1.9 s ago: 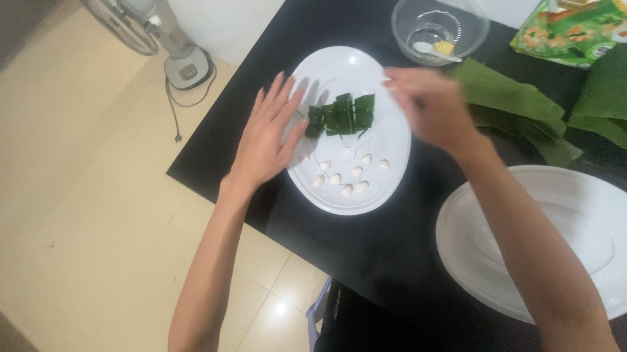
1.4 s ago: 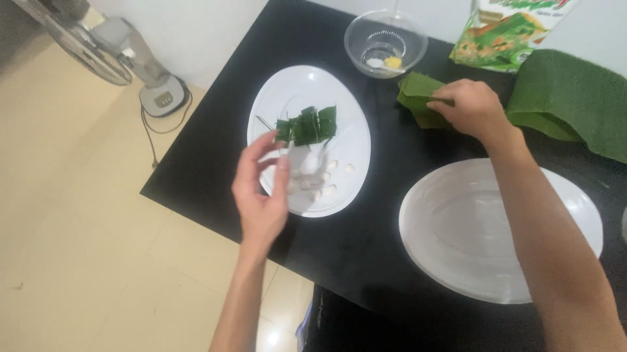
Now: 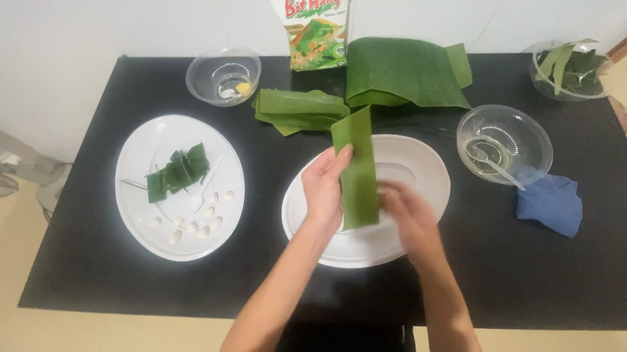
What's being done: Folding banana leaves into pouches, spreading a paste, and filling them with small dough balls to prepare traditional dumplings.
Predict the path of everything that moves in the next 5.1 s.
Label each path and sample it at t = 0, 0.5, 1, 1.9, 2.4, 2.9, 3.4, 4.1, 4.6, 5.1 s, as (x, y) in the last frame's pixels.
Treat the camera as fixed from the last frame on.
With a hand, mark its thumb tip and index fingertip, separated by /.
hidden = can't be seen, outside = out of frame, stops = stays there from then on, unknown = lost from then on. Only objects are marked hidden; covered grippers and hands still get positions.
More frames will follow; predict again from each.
banana leaf strip: (357, 171) (342, 200) (332, 205) (373, 160) (345, 146) (342, 143) (339, 147) (327, 153) (325, 142) (339, 143)
clear plastic spoon: (495, 166) (495, 166) (495, 166) (495, 166) (485, 155) (509, 142) (513, 144) (513, 149) (481, 144) (334, 169)
left hand: (351, 151)/(350, 145) (342, 152)/(335, 161) (326, 185)/(309, 166) (341, 157)/(344, 152) (314, 149)/(327, 134) (301, 142)/(325, 134) (304, 142)/(326, 134) (305, 149)/(311, 126) (283, 139)/(314, 133) (274, 145)/(317, 131)
right hand: (388, 192)/(376, 182) (349, 214)/(349, 224) (346, 222)/(350, 235) (495, 152)/(501, 158) (492, 152)/(495, 155) (516, 148)/(518, 145) (528, 145)/(522, 145) (531, 154)/(529, 152) (480, 155)/(476, 154) (349, 170)/(351, 177)

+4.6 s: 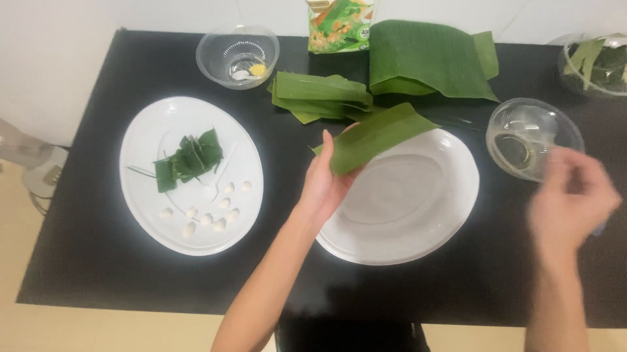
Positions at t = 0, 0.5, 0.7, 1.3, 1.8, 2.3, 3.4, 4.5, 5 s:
banana leaf strip: (377, 137) (390, 139) (394, 137) (388, 150) (390, 152) (381, 136) (383, 125) (361, 118) (368, 137)
clear plastic spoon: (545, 144) (383, 166) (363, 179) (385, 160) (364, 171) (393, 159) (358, 178) (367, 167) (346, 177)
left hand: (328, 132)/(358, 126) (321, 138)/(368, 124) (313, 143)/(362, 128) (319, 153)/(367, 138) (322, 152)/(373, 137) (317, 142)/(358, 120) (307, 142)/(351, 113) (285, 144)/(324, 121) (300, 144)/(338, 122)
right hand: (543, 155)/(536, 154) (400, 168)/(401, 176) (377, 191)/(380, 200) (380, 176)/(385, 184) (376, 180)/(380, 187) (391, 178)/(394, 184) (359, 189)/(369, 200) (382, 172)/(392, 190) (354, 183)/(367, 188)

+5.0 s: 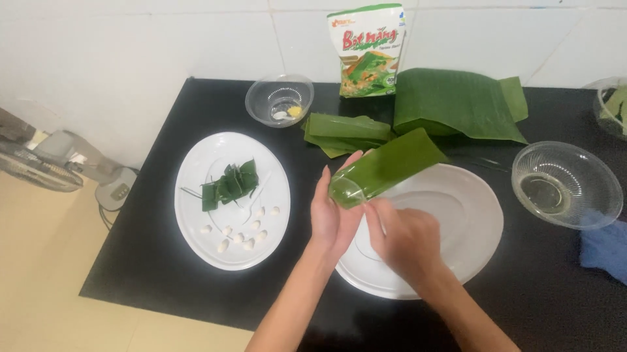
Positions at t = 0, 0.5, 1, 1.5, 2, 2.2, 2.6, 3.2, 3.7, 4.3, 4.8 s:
banana leaf strip: (386, 167) (366, 175) (347, 158) (384, 212) (418, 231) (416, 229) (423, 227) stops
clear plastic spoon: (362, 200) (405, 174) (582, 206) (574, 208) stops
small white dough ball: (222, 246) (222, 246) (222, 246) (222, 246) (222, 246) (222, 246) (222, 246) (222, 246) hidden hidden (414, 217)
left hand: (324, 169)/(358, 153) (314, 168)/(343, 156) (308, 160)/(335, 152) (349, 162)/(378, 183) (308, 243)/(312, 233) (288, 281)/(288, 271) (235, 258)/(221, 252) (200, 262)/(195, 256) (212, 255)/(193, 248) (391, 251)/(360, 260) (417, 222)/(401, 238)
right hand: (369, 206)/(380, 211) (416, 177)/(422, 185) (583, 206)/(595, 225) (441, 194)/(440, 181) (430, 232)/(432, 228) (407, 207)/(422, 198) (263, 222)/(259, 211) (215, 253)/(217, 242) (201, 234)/(206, 227) (439, 215)/(441, 209) (421, 220)/(418, 214)

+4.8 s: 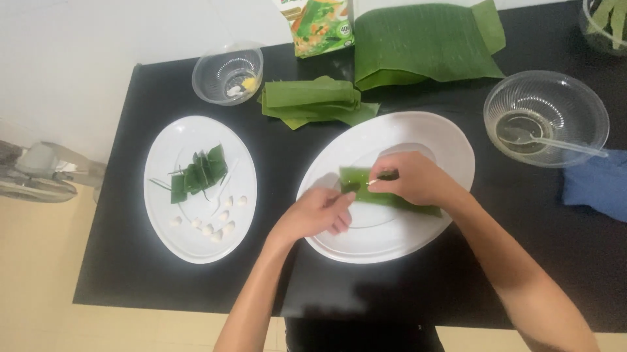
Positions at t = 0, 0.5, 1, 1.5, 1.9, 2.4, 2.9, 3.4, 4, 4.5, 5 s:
banana leaf strip: (388, 192) (375, 165) (363, 167) (369, 184) (375, 181) (362, 185) (361, 195) (361, 188) (359, 192) stops
small white dough ball: (372, 182) (379, 145) (388, 142) (366, 161) (363, 160) (360, 162) (359, 168) (358, 163) (355, 167) (353, 169) (358, 173)
left hand: (357, 193)/(350, 209) (358, 140)/(360, 146) (335, 132)/(346, 153) (341, 151)/(360, 159) (343, 154)/(359, 155) (359, 168)/(357, 156) (358, 168)/(354, 162) (360, 166)/(358, 157) (357, 171)/(356, 161) (358, 172)/(357, 163) (350, 171)/(352, 169)
right hand: (367, 188)/(367, 181) (372, 149)/(378, 142) (383, 145)/(385, 136) (358, 160)/(362, 152) (358, 156)/(369, 153) (353, 157)/(358, 157) (354, 167)/(367, 169) stops

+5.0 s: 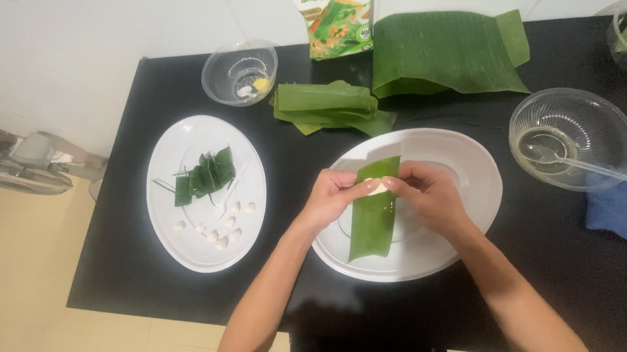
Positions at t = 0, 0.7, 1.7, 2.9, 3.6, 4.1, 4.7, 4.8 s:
small white dough ball: (377, 187) (374, 181) (388, 186) (380, 175) (386, 178) (384, 177) (377, 174) (377, 178)
left hand: (373, 187)/(374, 184) (383, 195)/(382, 187) (368, 172)/(388, 192) (371, 162)/(391, 175) (367, 169)/(388, 178) (384, 181)/(392, 169) (372, 176)/(383, 168) (375, 181)/(387, 175)
right hand: (384, 182)/(389, 186) (383, 184)/(389, 191) (379, 191)/(387, 175) (372, 195)/(388, 161) (380, 187)/(393, 164) (383, 185)/(389, 170) (385, 180)/(392, 169) (377, 180)/(384, 171)

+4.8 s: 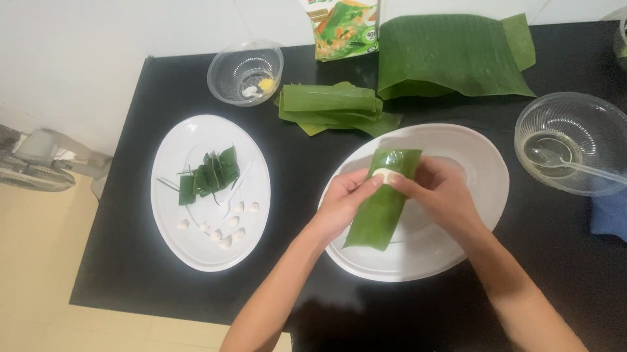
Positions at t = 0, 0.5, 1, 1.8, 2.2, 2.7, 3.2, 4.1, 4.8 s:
banana leaf strip: (382, 198) (383, 208) (382, 200) (371, 204) (327, 197) (263, 181) (265, 196) (256, 192) (240, 180)
small white dough ball: (386, 175) (388, 180) (387, 178) (378, 180) (325, 169) (257, 155) (262, 169) (252, 166) (231, 156)
white plastic spoon: (253, 93) (253, 93) (253, 93) (253, 93) (253, 93) (257, 90) (261, 72) (281, 72) (295, 48)
left hand: (385, 178)/(396, 172) (396, 184)/(401, 178) (378, 170)/(389, 174) (385, 181)/(390, 172) (329, 167)/(336, 169) (263, 155)/(271, 158) (256, 161)/(271, 166) (246, 154)/(261, 159) (224, 151)/(239, 148)
right hand: (386, 178)/(392, 168) (383, 181)/(388, 179) (387, 181)/(396, 165) (378, 188)/(386, 171) (338, 181)/(333, 159) (199, 95)/(217, 89) (199, 64)/(212, 67) (233, 58)/(238, 76) (245, 63)/(239, 60)

